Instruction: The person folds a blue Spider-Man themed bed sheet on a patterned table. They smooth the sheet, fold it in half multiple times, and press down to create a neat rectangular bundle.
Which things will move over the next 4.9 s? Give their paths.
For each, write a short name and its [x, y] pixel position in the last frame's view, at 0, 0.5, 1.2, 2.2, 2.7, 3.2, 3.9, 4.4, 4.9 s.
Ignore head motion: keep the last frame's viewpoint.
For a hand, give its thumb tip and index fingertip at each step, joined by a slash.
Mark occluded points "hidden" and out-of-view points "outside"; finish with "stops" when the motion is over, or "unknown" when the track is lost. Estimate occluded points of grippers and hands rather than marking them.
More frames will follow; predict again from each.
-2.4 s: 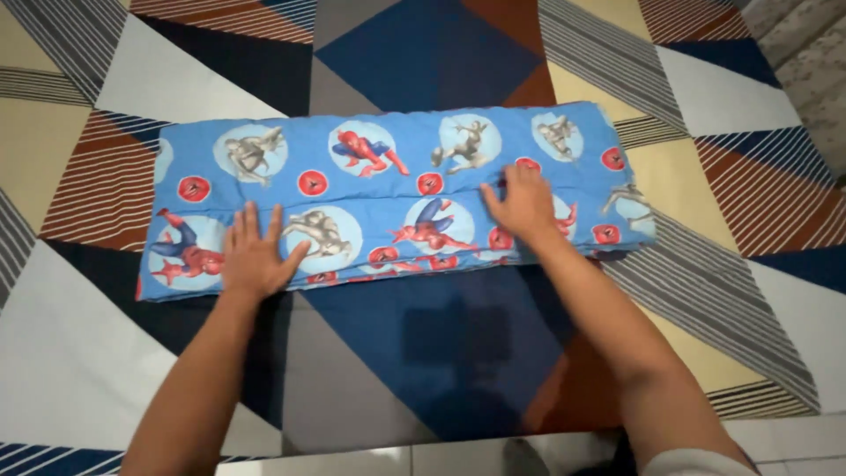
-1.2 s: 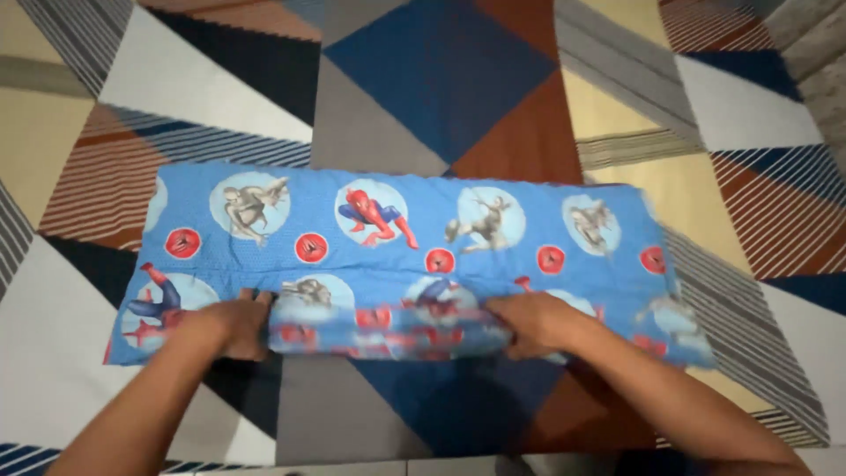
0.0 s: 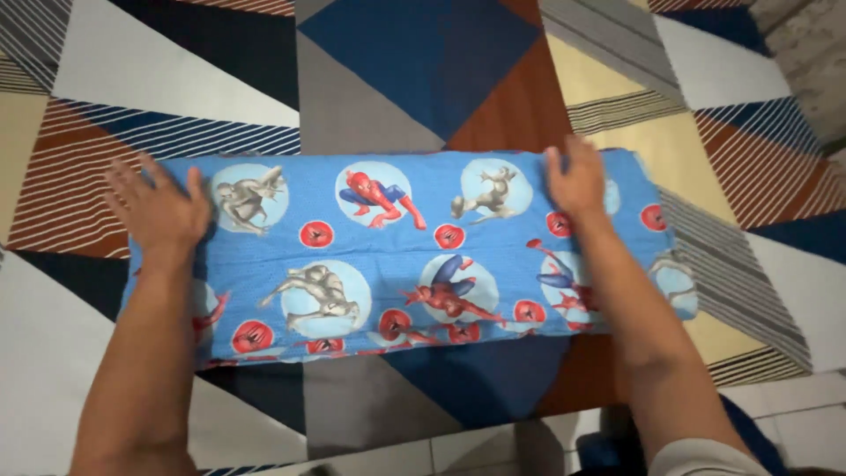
blue Spider-Man bed sheet: [403, 254] [403, 254] [403, 254] [403, 254] [403, 254] [403, 254] [418, 257] [414, 259] [443, 292]
left hand: [192, 165]/[139, 152] [295, 188]/[264, 165] [295, 182]/[268, 159] [247, 187]/[216, 166] [232, 186]/[195, 166] [351, 243]/[329, 209] [191, 281]/[146, 309] [146, 300]/[155, 310] outside
right hand: [550, 150]/[569, 135] [528, 163]/[544, 150] [575, 155]/[575, 148] [589, 168]/[607, 160] [577, 165]/[609, 153] [434, 228]/[443, 187] [654, 223]/[648, 251] [669, 260]/[652, 263] outside

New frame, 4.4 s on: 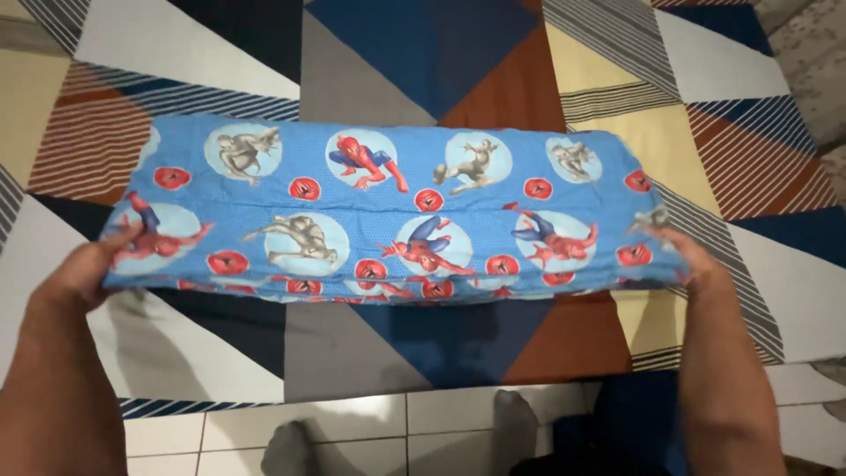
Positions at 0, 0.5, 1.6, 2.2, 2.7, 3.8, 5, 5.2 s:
blue Spider-Man bed sheet: [394, 214] [410, 232] [383, 233] [411, 231] [402, 236] [401, 241] [404, 238] [400, 232]
left hand: [144, 224]/[152, 238] outside [169, 184]/[127, 187] [151, 200]/[146, 214] [152, 201]/[127, 210] [556, 147]/[542, 146] [414, 153]/[393, 154] [412, 142]/[389, 148]
right hand: [636, 229]/[622, 235] [832, 167]/[821, 116] [573, 136]/[612, 134] [172, 231]/[184, 196] [399, 160]/[423, 142] [591, 144]/[601, 138] [589, 127]/[593, 133] [603, 121]/[608, 131]

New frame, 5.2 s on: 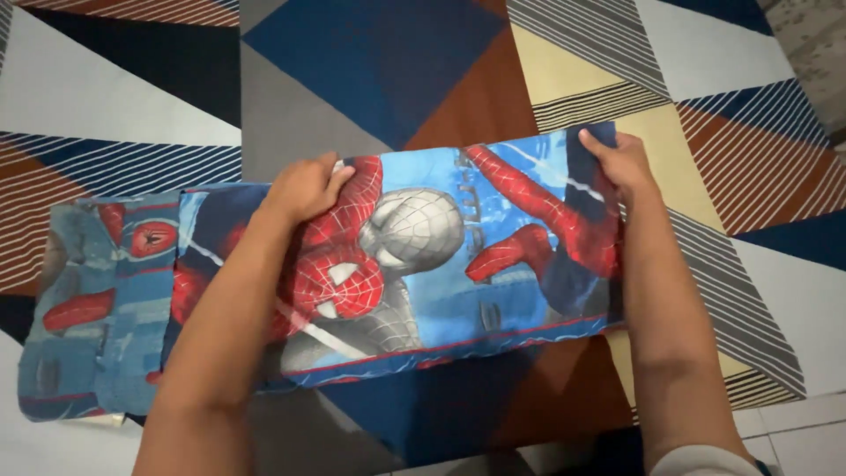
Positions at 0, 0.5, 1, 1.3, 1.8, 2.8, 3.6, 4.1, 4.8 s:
blue Spider-Man bed sheet: [354, 268] [346, 274] [344, 277] [346, 279] [329, 277] [335, 279] [372, 272] [364, 282] [355, 273]
left hand: [354, 170]/[334, 178] [310, 181]/[292, 183] [209, 182]/[194, 196] [207, 170]/[201, 199] [207, 187]/[187, 202] [478, 194]/[452, 163] [570, 152]/[550, 148] [545, 166]/[512, 140] [432, 247]/[408, 204]
right hand: [571, 133]/[580, 144] [554, 155]/[585, 151] [430, 161]/[459, 180] [431, 165]/[462, 184] [527, 175]/[579, 174] [578, 168]/[602, 171] [571, 165]/[585, 165] [588, 197]/[591, 209] [576, 174]/[571, 172]

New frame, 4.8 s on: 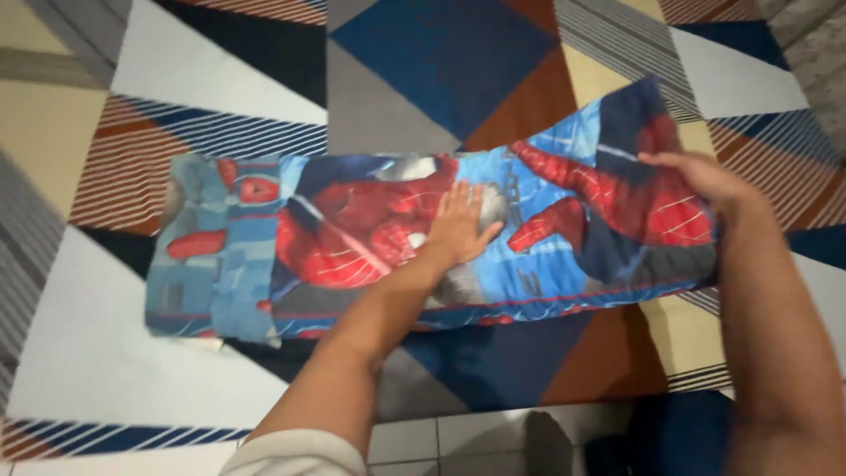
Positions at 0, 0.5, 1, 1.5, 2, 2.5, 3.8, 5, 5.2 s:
blue Spider-Man bed sheet: [430, 241] [402, 246] [373, 240] [250, 224] [245, 232] [248, 233] [260, 237] [269, 232] [268, 228]
left hand: [499, 223]/[477, 186] [424, 217]/[400, 185] [361, 149]/[389, 168] [118, 106]/[206, 136] [147, 233]/[150, 207] [119, 224]/[110, 211] [206, 162]/[184, 149] [149, 206]/[132, 208] [116, 186]/[103, 189]
right hand: [639, 161]/[630, 162] [559, 121]/[560, 128] [404, 96]/[416, 103] [163, 117]/[167, 114] [70, 187]/[129, 185] [85, 331]/[119, 256] [235, 161]/[277, 140] [356, 164]/[390, 164] [347, 164]/[387, 163]

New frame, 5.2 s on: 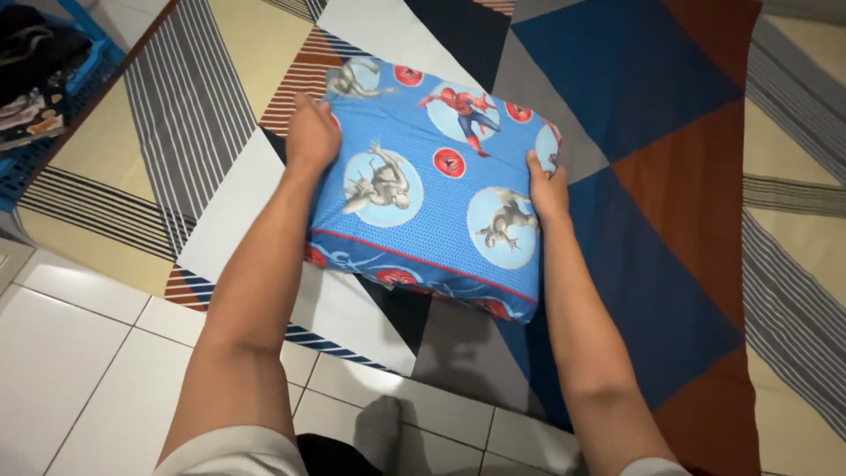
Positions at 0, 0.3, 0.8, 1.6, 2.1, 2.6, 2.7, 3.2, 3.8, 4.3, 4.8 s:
blue Spider-Man bed sheet: [430, 185] [422, 192] [427, 195] [551, 108] [568, 229] [568, 223] [565, 220] [557, 221] [558, 209] [543, 222] [563, 221]
left hand: [327, 106]/[314, 106] [320, 137]/[304, 137] [337, 133]/[322, 170] [419, 87]/[425, 57] [458, 198]/[464, 176] [428, 218]/[464, 266] [425, 227]/[456, 281] [455, 232]/[437, 229] [456, 236]/[453, 260] [429, 259]/[414, 275] [560, 152]/[533, 128]
right hand: [527, 151]/[553, 163] [487, 156]/[530, 145] [525, 162]/[523, 187] [693, 150]/[683, 103] [670, 307]/[672, 247] [693, 256]/[644, 278] [680, 258]/[644, 284] [577, 182]/[580, 141] [475, 97]/[491, 105] [436, 131]/[456, 108] [546, 117]/[548, 113]

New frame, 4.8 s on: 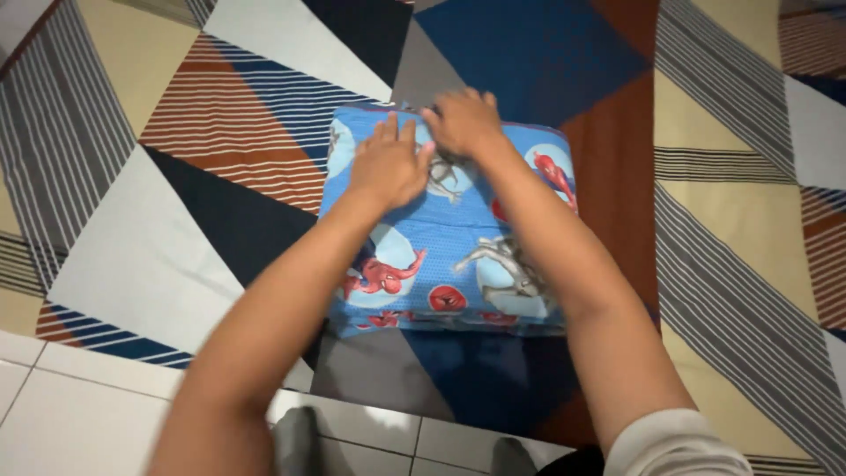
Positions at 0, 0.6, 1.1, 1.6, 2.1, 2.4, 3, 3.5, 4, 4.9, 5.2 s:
left hand: [429, 151]/[407, 127] [423, 150]/[398, 126] [426, 169]/[407, 142] [444, 217]/[414, 154] [408, 230]/[387, 176] [415, 187]/[382, 170] [444, 161]/[412, 131] [446, 157]/[409, 135] [442, 153]/[413, 126] [447, 143]/[423, 123] [415, 130]/[385, 112]
right hand: [422, 114]/[431, 109] [536, 151]/[559, 142] [476, 219]/[499, 184] [528, 185]/[549, 160] [554, 170]/[566, 163] [573, 176]/[545, 203] [562, 216]/[539, 249] [479, 186]/[507, 156] [485, 182]/[519, 154] [474, 147]/[488, 145] [519, 149]/[541, 152]

